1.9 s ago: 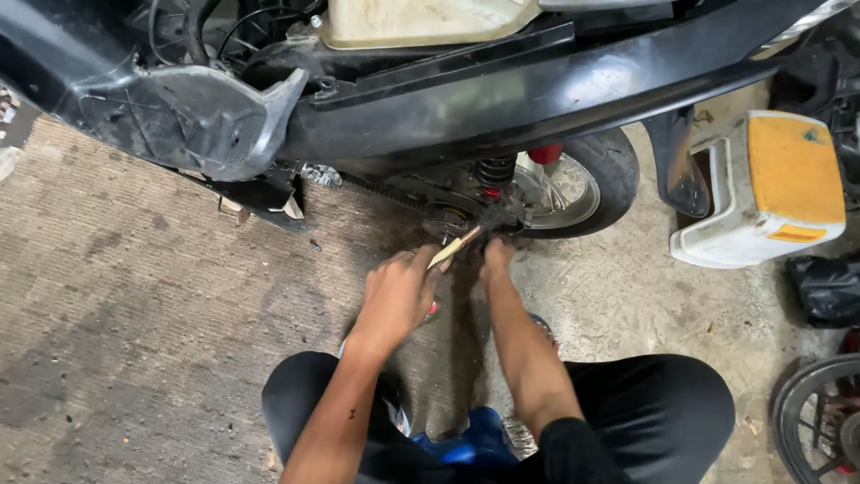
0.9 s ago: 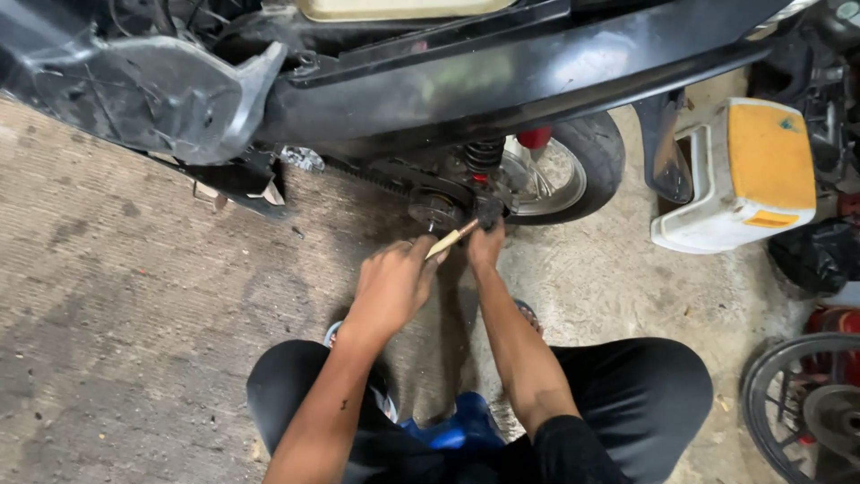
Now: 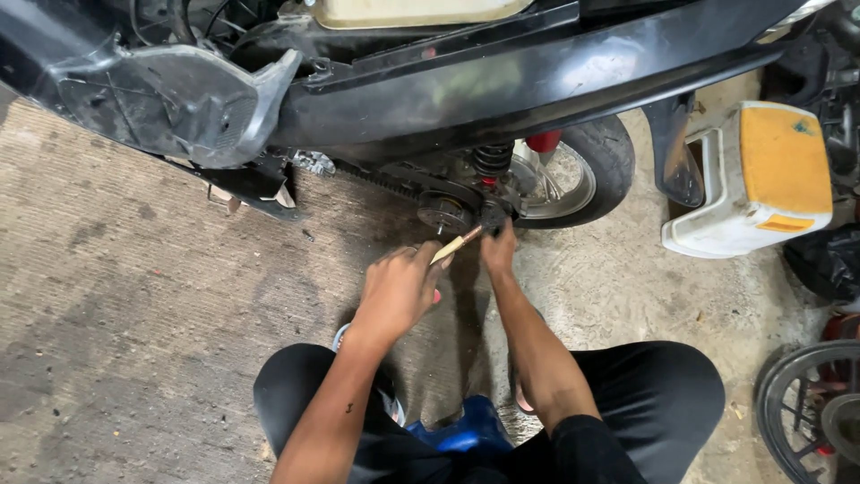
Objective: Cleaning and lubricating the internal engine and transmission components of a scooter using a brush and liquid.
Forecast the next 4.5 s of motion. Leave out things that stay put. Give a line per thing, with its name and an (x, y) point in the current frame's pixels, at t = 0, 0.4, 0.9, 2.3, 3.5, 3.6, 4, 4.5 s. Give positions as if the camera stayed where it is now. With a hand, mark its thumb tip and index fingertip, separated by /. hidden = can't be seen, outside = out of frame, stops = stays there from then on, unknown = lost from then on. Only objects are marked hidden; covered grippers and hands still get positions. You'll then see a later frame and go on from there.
right hand: (488, 230)/(501, 210) (495, 227)/(498, 208) (494, 231)/(499, 216) (490, 258)/(500, 236) (470, 252)/(470, 245) (471, 252)/(473, 248) (493, 253)/(497, 228) (484, 249)/(492, 231)

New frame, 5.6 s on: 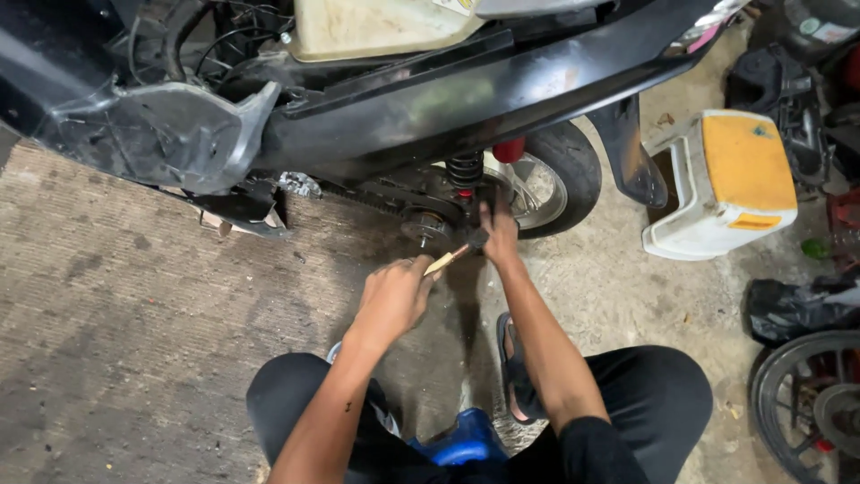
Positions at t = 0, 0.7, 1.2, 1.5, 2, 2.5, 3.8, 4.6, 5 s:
dark dirty rag: (493, 202) (513, 197) (493, 198) (494, 200) (498, 198) (495, 196) (491, 187) (491, 190) (492, 194)
right hand: (485, 201)/(496, 184) (513, 189)/(523, 183) (488, 201)/(494, 196) (491, 198)/(500, 195) (493, 201)/(497, 195) (495, 194)/(499, 191) (481, 181)/(481, 172) (487, 188)/(496, 183) (483, 192)/(492, 184)

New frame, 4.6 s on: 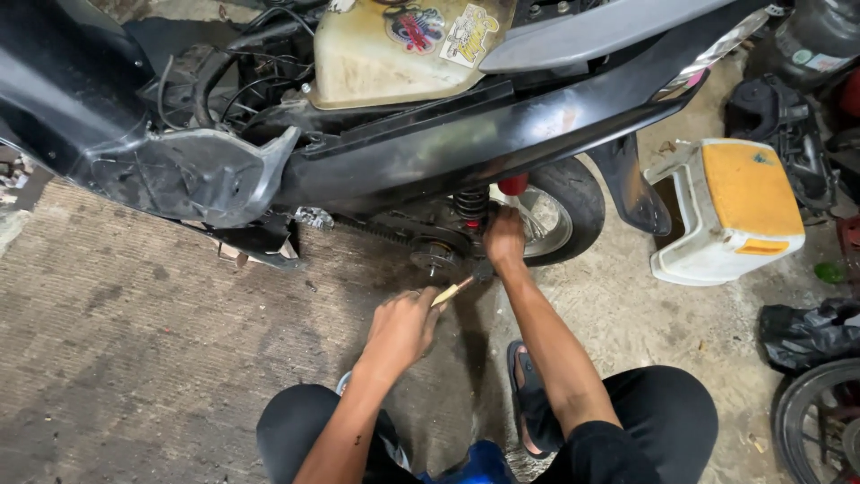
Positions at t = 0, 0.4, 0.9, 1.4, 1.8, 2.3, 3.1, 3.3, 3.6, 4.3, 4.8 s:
dark dirty rag: (497, 219) (498, 223) (494, 215) (493, 216) (501, 230) (505, 233) (497, 250) (502, 244) (498, 254) (488, 266) (495, 256)
right hand: (493, 217)/(502, 212) (489, 221)/(497, 213) (487, 211)/(492, 197) (487, 212)/(487, 207) (497, 237)/(505, 230) (508, 226)/(515, 227) (511, 244)/(514, 249) (515, 234)/(518, 242) (514, 237)/(513, 246) (510, 242)/(514, 253) (511, 234)/(513, 243)

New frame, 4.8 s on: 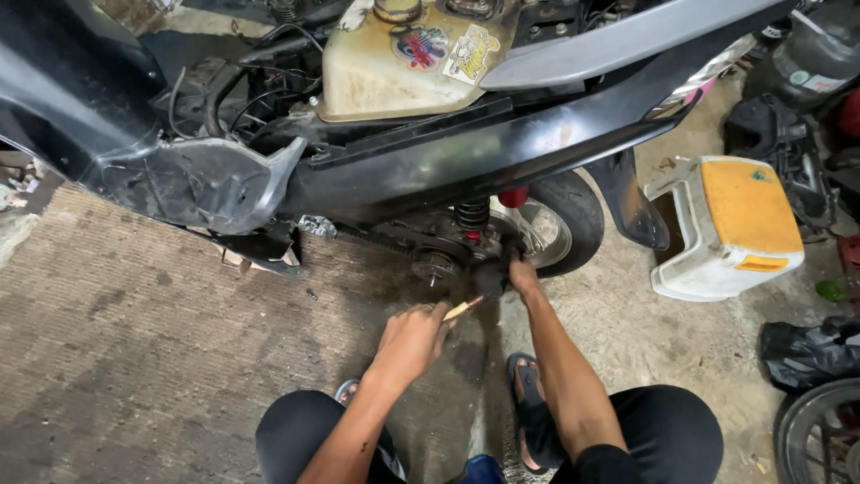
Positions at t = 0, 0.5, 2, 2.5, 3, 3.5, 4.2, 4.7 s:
wooden-handled paintbrush: (458, 309) (458, 311) (462, 315) (462, 317) (460, 317) (461, 320) (454, 321) (395, 293)
dark dirty rag: (496, 269) (499, 267) (503, 263) (503, 248) (510, 299) (493, 279) (492, 246) (468, 250)
left hand: (445, 327)/(445, 312) (445, 328)/(445, 316) (449, 331)/(448, 317) (448, 331)/(448, 319) (445, 331)/(444, 322) (449, 334)/(447, 321) (440, 338)/(440, 323) (385, 319)/(385, 303)
right hand: (512, 247)/(515, 256) (516, 249)/(520, 253) (517, 249)/(519, 258) (506, 247)/(515, 252) (514, 277)/(516, 288) (511, 263)/(492, 271) (483, 252)/(493, 249) (459, 244)/(473, 240)

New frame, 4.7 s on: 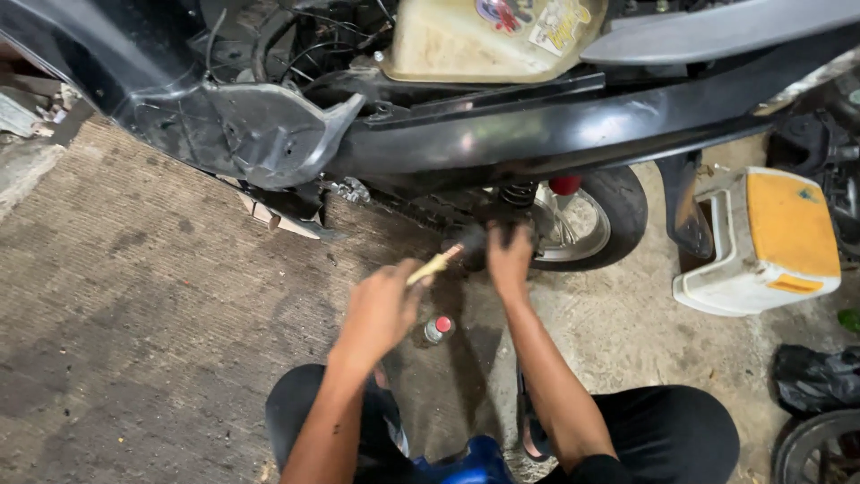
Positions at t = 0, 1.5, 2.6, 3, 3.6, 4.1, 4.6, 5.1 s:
wooden-handled paintbrush: (434, 265) (419, 273) (432, 280) (423, 282) (424, 281) (428, 277) stops
dark dirty rag: (503, 231) (458, 208) (465, 232) (478, 266) (474, 267) (464, 259) (450, 255) (474, 260)
left hand: (422, 290)/(422, 274) (411, 292)/(406, 284) (420, 301)/(417, 291) (412, 302)/(410, 292) (414, 301)/(414, 289) stops
right hand: (494, 224)/(508, 221) (440, 221)/(433, 200) (449, 258)/(436, 247) (481, 272)/(488, 259) (493, 260)/(473, 261) (451, 273)/(464, 247) (430, 274)/(426, 264) (463, 299)/(461, 275)

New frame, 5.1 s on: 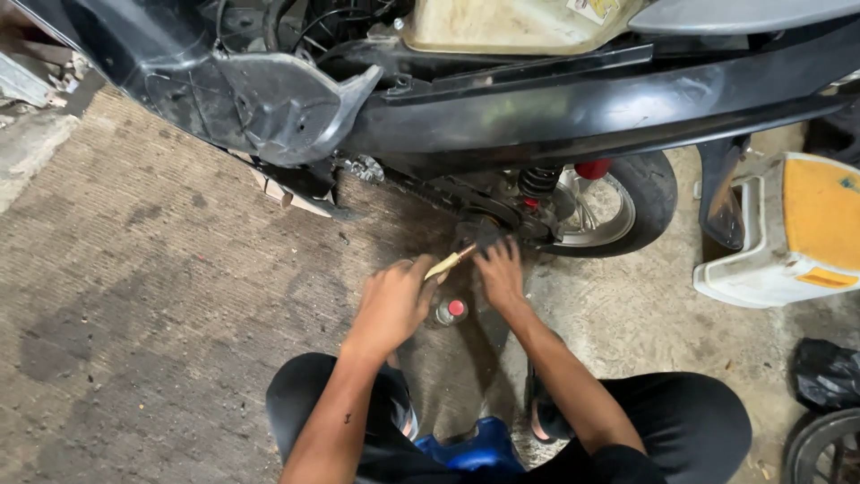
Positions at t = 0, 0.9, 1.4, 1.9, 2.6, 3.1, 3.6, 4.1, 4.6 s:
wooden-handled paintbrush: (447, 263) (444, 260) (451, 260) (440, 260) (453, 270) (455, 272) (453, 274) (449, 270) (462, 281)
dark dirty rag: (489, 243) (489, 253) (486, 245) (482, 239) (543, 258) (663, 225) outside (564, 23) (564, 23)
left hand: (439, 283)/(436, 273) (436, 278)/(431, 269) (442, 278)/(441, 266) (434, 278)/(432, 269) (444, 287)/(443, 277) (446, 283)/(439, 281) (448, 283)/(436, 284) (429, 285)/(421, 294) (465, 296)/(461, 260)
right hand: (477, 283)/(476, 259) (495, 251)/(485, 244) (471, 263)/(482, 250) (462, 270)/(461, 259) (573, 251)/(575, 240) (711, 231)/(763, 230) outside (472, 119)/(463, 100) (466, 296)/(462, 255)

